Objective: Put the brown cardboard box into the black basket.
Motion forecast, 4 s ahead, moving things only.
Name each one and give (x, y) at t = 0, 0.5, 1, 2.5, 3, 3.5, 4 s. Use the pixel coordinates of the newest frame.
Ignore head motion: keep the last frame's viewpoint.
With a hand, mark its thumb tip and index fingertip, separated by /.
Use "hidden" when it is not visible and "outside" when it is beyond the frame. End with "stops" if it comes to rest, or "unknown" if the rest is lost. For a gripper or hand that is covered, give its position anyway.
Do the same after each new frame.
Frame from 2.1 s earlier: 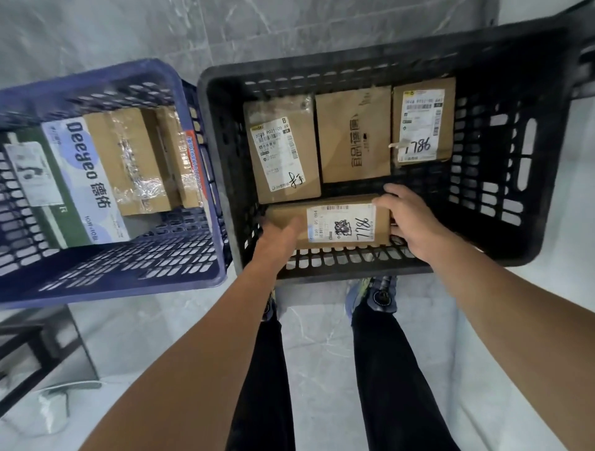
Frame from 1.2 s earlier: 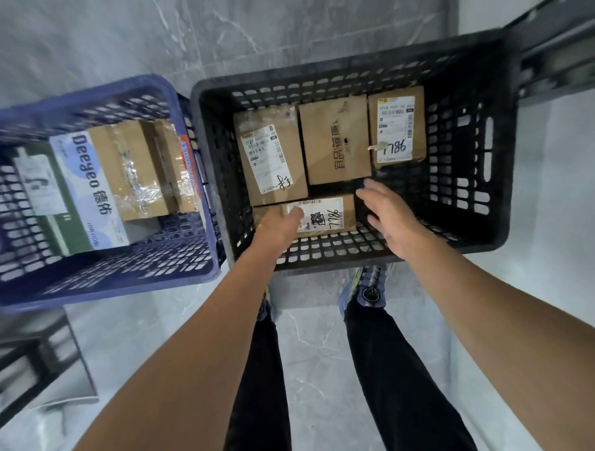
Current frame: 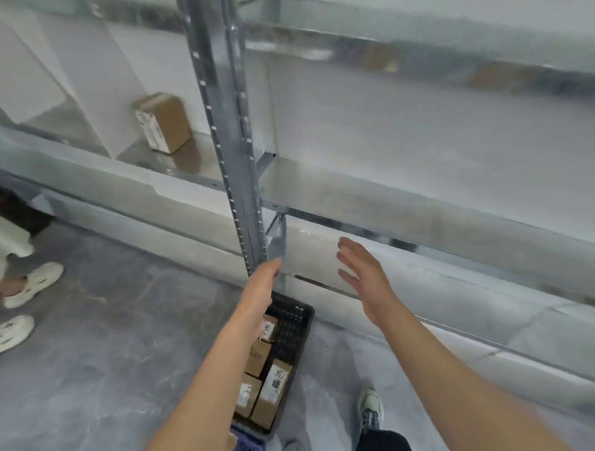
left hand: (278, 260)/(282, 262) (488, 295)/(483, 294) outside outside outside outside outside
right hand: (343, 247)/(340, 239) (587, 325)/(568, 306) outside outside outside outside outside

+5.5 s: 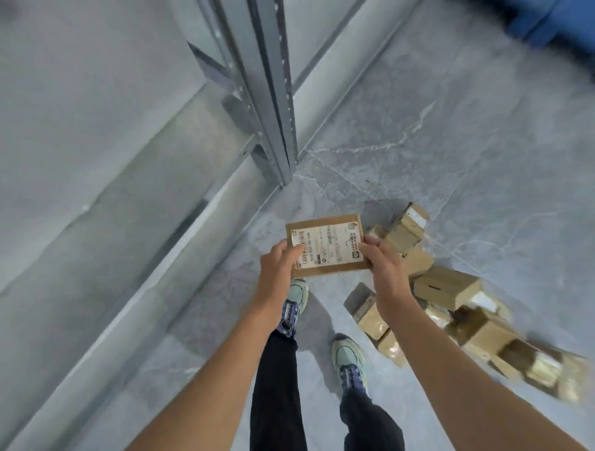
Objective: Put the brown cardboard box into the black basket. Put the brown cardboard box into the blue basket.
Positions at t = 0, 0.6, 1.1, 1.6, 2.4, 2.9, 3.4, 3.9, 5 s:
flat brown box with large white label: (326, 245) outside hidden hidden outside outside outside outside outside

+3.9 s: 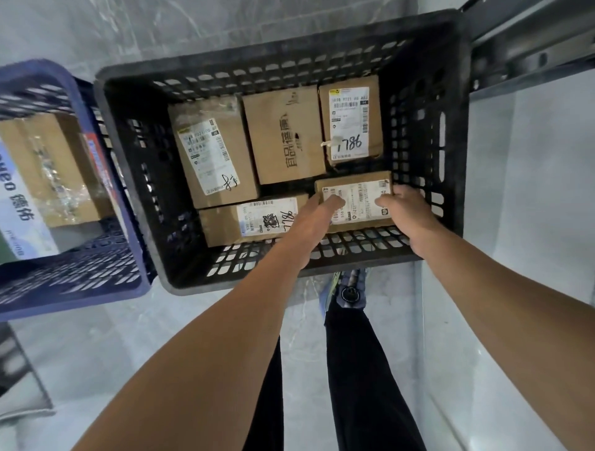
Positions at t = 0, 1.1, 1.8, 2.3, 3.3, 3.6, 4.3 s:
flat brown box with large white label: (355, 201) (340, 204) (341, 224) (341, 224) hidden hidden hidden
left hand: (344, 198)/(330, 197) (325, 197)/(312, 194) unknown
right hand: (377, 200)/(372, 196) (368, 194)/(360, 188) unknown

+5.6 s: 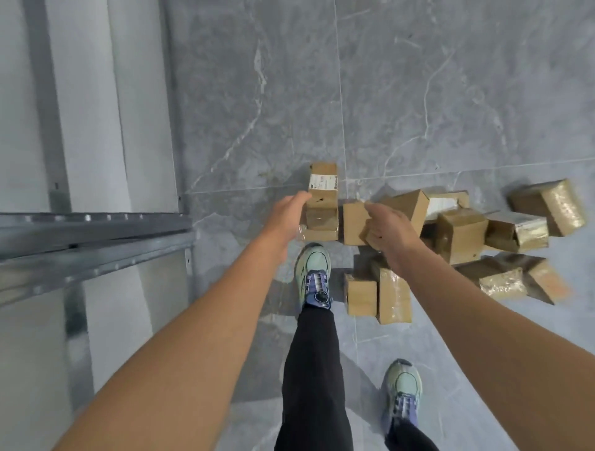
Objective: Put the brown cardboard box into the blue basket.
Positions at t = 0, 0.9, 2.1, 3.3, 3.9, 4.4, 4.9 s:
narrow brown box with label and black mark: (323, 189) (324, 188) hidden hidden outside outside outside
left hand: (307, 198)/(310, 207) (308, 180)/(321, 188) unknown
right hand: (362, 206)/(364, 210) (342, 183)/(327, 188) unknown

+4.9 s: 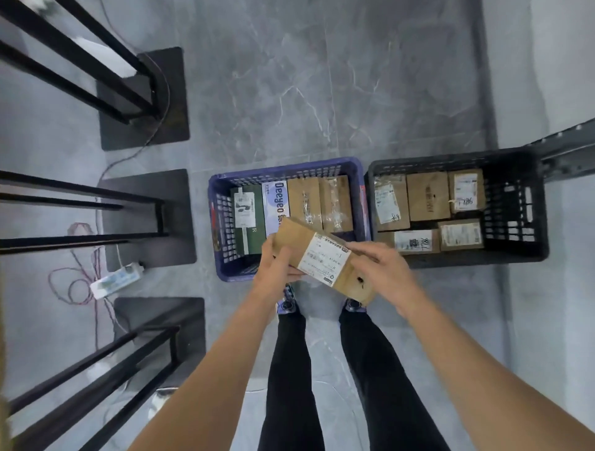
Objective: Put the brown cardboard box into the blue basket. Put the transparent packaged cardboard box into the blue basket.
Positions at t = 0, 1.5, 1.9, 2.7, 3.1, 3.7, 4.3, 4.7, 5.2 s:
narrow brown box with label and black mark: (324, 260) (322, 245) (322, 240) (327, 247) (327, 247) (327, 247) hidden hidden hidden
left hand: (289, 250)/(274, 233) (308, 243)/(301, 247) (309, 245)/(298, 246) (347, 195)/(335, 191) (496, 174)/(457, 153) unknown
right hand: (350, 254)/(343, 241) (336, 239)/(356, 231) (335, 241)/(343, 237) (407, 202)/(411, 191) outside unknown

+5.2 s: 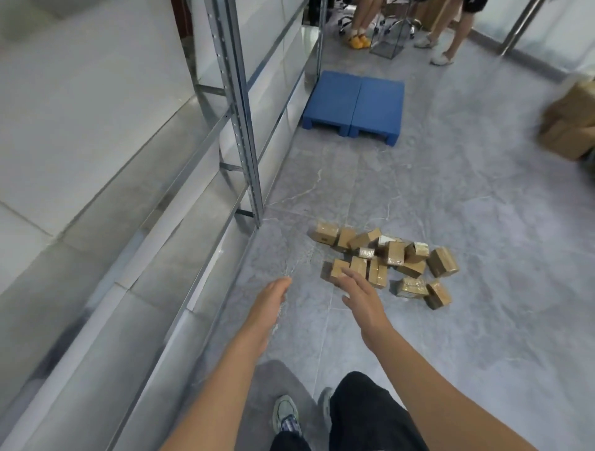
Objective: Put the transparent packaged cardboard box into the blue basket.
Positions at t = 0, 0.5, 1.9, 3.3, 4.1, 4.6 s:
small box wrapped in clear tape: (325, 233) (325, 233) (327, 230) (313, 128) (116, 278) outside
left hand: (287, 279)/(292, 281) (311, 213)/(310, 221) (324, 221)/(316, 226) (304, 126)/(296, 127) (110, 320)/(86, 297) outside
right hand: (339, 274)/(339, 267) (352, 209)/(353, 209) (336, 223)/(334, 230) (332, 110)/(322, 120) (138, 224)/(119, 232) outside

